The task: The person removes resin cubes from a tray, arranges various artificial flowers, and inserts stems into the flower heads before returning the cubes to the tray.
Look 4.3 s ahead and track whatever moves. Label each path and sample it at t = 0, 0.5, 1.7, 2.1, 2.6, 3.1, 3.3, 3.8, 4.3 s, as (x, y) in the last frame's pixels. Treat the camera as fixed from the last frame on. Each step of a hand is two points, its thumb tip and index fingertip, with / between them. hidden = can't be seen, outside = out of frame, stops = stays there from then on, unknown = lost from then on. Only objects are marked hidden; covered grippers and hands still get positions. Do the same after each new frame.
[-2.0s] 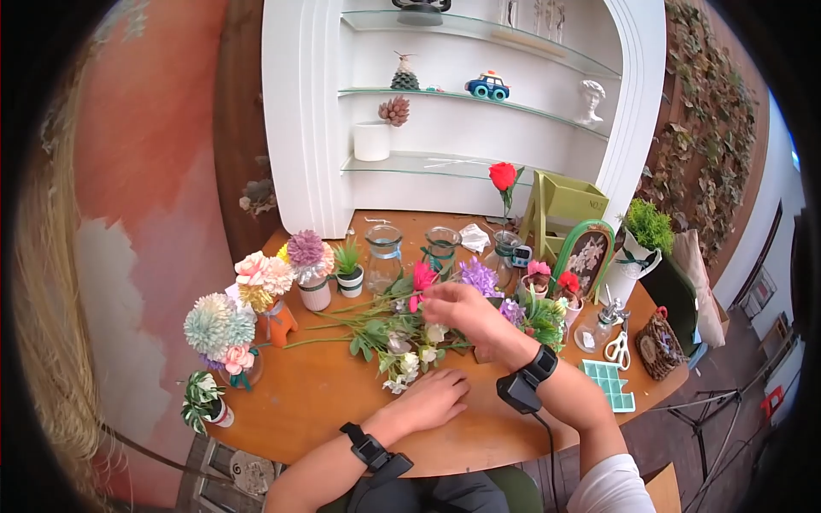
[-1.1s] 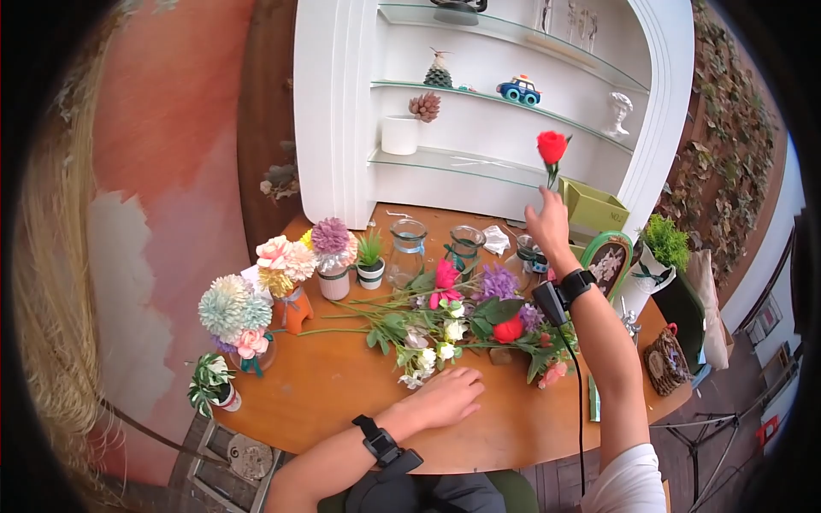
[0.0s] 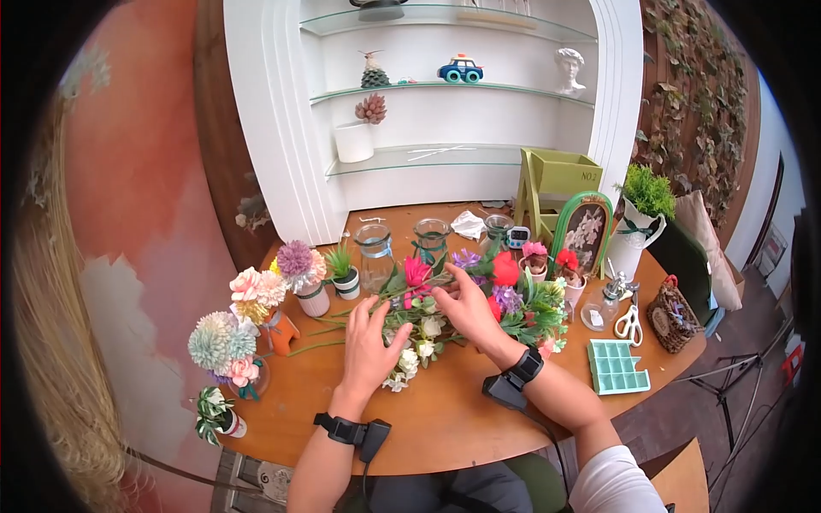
gray-green pompom flower: (212, 345) (212, 345) (212, 345) (204, 346) (308, 368) (377, 408) (375, 404) (383, 414) (342, 401)
thin white stem stick: hidden hidden hidden hidden (339, 352) (416, 411) (411, 406) (410, 413) (419, 385)
left hand: (405, 328)/(386, 303) (420, 338)/(399, 308) (224, 337)/(194, 315) (204, 342)/(197, 328) (295, 364)/(288, 354) (371, 401)/(373, 389) (370, 401)/(369, 391) (382, 417)/(384, 404) (355, 412)/(324, 395)
right hand: (433, 291)/(444, 270) (449, 285)/(456, 274) (422, 413)/(418, 418) (421, 414)/(419, 420) (422, 413)/(417, 418) (415, 405)/(412, 408) (417, 402)/(412, 409) (423, 413)/(420, 416) (436, 381)/(442, 374)

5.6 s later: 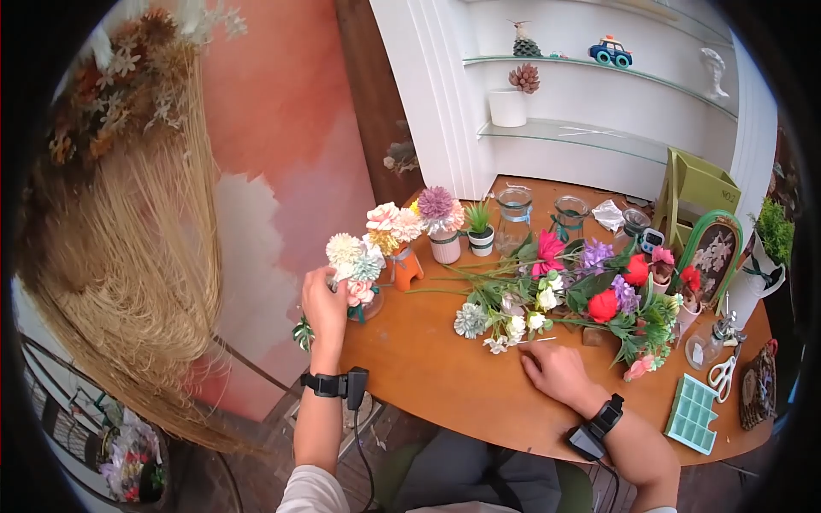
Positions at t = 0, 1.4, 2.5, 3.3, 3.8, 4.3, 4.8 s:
white pompom flower: (339, 273) (423, 346) (437, 316) stops
cream pompom flower: (344, 249) (344, 249) (344, 249) (339, 262) (472, 364) (432, 348) (456, 345)
thin white stem stick: hidden (507, 370) (528, 340) stops
thin white stem stick: hidden hidden hidden hidden (507, 366) (516, 347) (531, 332)
left hand: (343, 283)/(331, 273) (433, 354)/(419, 334) (379, 319)/(369, 308) (330, 277)/(322, 269) (468, 372)/(463, 358) (437, 357)/(427, 339) (450, 372)/(447, 347)
right hand: (526, 359)/(525, 349) (517, 375)/(526, 373) (521, 360)/(523, 357) (521, 365)/(522, 358) (503, 384)/(503, 379) (522, 366)/(527, 364) (528, 356)/(531, 352)

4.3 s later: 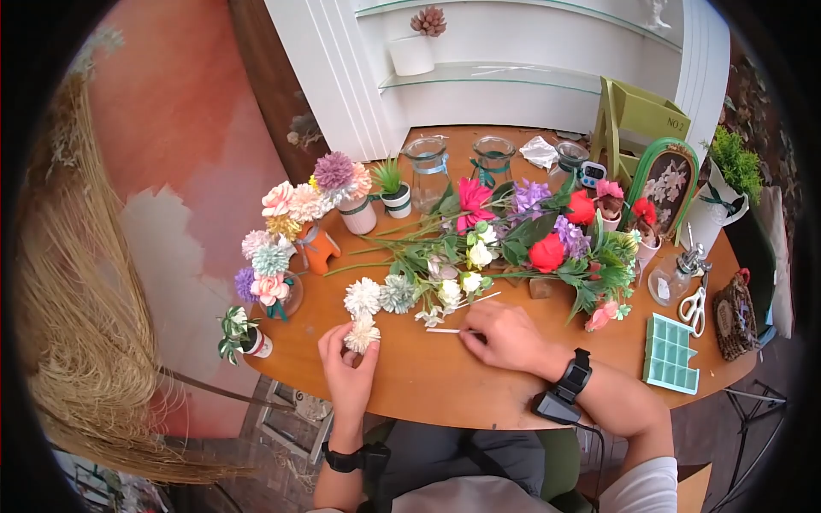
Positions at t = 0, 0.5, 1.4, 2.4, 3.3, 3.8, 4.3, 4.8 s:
cream pompom flower: (362, 335) (386, 327) (393, 313) stops
mint blue pompom flower: (271, 260) (271, 260) (271, 260) (399, 337) (398, 343) (430, 347) (453, 330) (492, 309)
thin white stem stick: (445, 331) (461, 310) (461, 310) (461, 310) (461, 310) hidden hidden hidden
thin white stem stick: hidden hidden hidden hidden (439, 352) (464, 309) stops
left hand: (369, 343)/(355, 325) (388, 357)/(377, 330) (332, 334)/(316, 319) (383, 353)/(377, 344) (424, 353)/(410, 333) (437, 371)/(415, 340) (451, 388)/(454, 368) (173, 434)/(180, 424)
right hand: (466, 337)/(471, 333) (470, 323)/(474, 318) (467, 327)/(464, 313) (466, 328)/(464, 315) (453, 362)/(459, 358) (469, 334)/(487, 327) (458, 347)/(464, 325) (479, 305)/(492, 285)

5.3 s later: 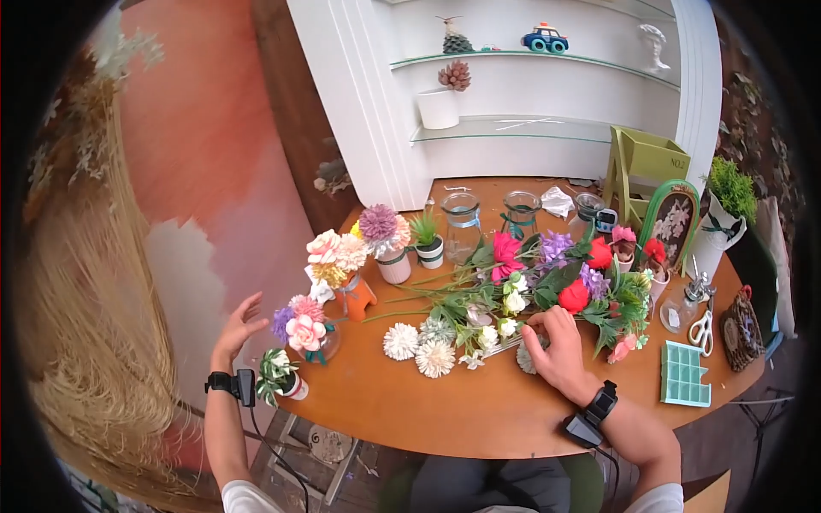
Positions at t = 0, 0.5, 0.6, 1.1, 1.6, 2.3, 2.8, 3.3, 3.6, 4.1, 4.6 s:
pale pink pompom flower: hidden hidden (277, 310) (307, 386) (460, 372) (500, 408) (503, 400) (554, 318) (555, 327) (557, 339) (557, 339)
thin white stem stick: hidden hidden hidden (367, 380) (511, 391) (554, 377) (582, 366) stops
left hand: (263, 318)/(257, 293) (296, 320)/(299, 309) (282, 315)/(283, 305) (282, 381)/(292, 353) (456, 375)/(457, 352) (503, 414)/(502, 392) (493, 415)/(490, 387) (491, 410)/(493, 398) (492, 409)/(494, 399) (379, 386)/(374, 377) (287, 336)/(312, 330)
right hand: (524, 331)/(535, 328) (521, 330)/(530, 328) (521, 332)/(530, 328) (501, 394)/(499, 380) (509, 398)/(517, 395) (561, 354)/(564, 344) (512, 413)/(509, 384) (555, 340)/(565, 310) (530, 370)/(538, 347) (507, 407)/(507, 394) (507, 412)/(509, 402)

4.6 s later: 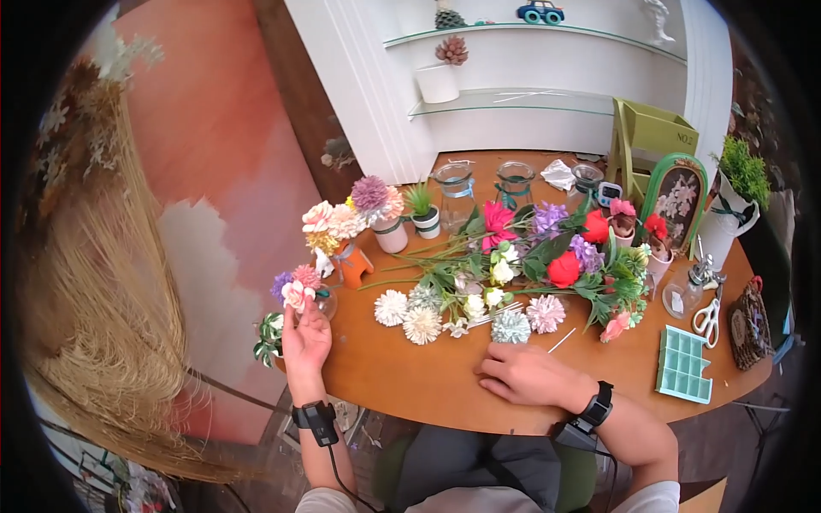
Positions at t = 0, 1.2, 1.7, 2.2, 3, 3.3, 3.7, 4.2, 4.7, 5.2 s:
peach rose head: (298, 295) (469, 376) (451, 384) (431, 360) (477, 350) (476, 346) (484, 326) stops
thin white stem stick: hidden hidden (476, 383) (531, 278) (541, 280) hidden hidden hidden hidden hidden
left hand: (284, 302)/(308, 296) (450, 396)/(465, 417) (460, 370)/(454, 346) (430, 364)/(422, 340) (469, 383)/(476, 373) (473, 393)/(479, 389) (451, 374)/(456, 375) (425, 373)/(424, 362) (292, 291)/(281, 262) (268, 293)/(267, 268)
right hand: (486, 384)/(489, 373) (480, 398)/(470, 379) (482, 388)/(486, 385) (535, 305)/(536, 294) (543, 299)/(547, 277) (493, 372)/(479, 364) (493, 352)/(493, 338) (485, 376)/(493, 371) stops

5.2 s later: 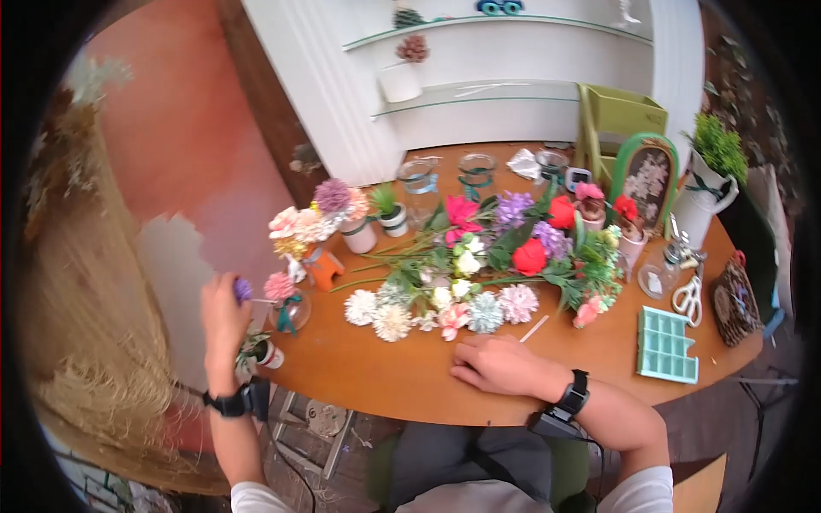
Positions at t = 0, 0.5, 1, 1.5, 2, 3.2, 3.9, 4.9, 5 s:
purple pompom flower: (241, 290) (417, 352) (415, 363) (387, 353) (402, 345) (428, 335) (428, 335) (428, 335) hidden
coral pink pompom flower: (278, 287) (278, 287) (278, 287) (278, 287) (278, 287) (278, 287) (278, 282) (429, 351) (436, 347)
thin white stem stick: (263, 301) (440, 357) (436, 367) (439, 360) (474, 318) (489, 281) stops
left hand: (241, 300)/(238, 277) (430, 356)/(426, 331) (424, 349)/(427, 346) (394, 344)/(380, 335) (400, 349)/(389, 338) (413, 359)/(411, 352) (288, 284)/(268, 271) (424, 362)/(412, 345) (439, 367)/(422, 341)
right hand: (457, 371)/(466, 362) (450, 364)/(458, 354) (451, 371)/(463, 366) (461, 359)/(466, 354) (481, 315)/(479, 305) (459, 355)/(450, 338) (457, 377)/(464, 370) (456, 362)/(457, 348) (459, 360)/(462, 351)

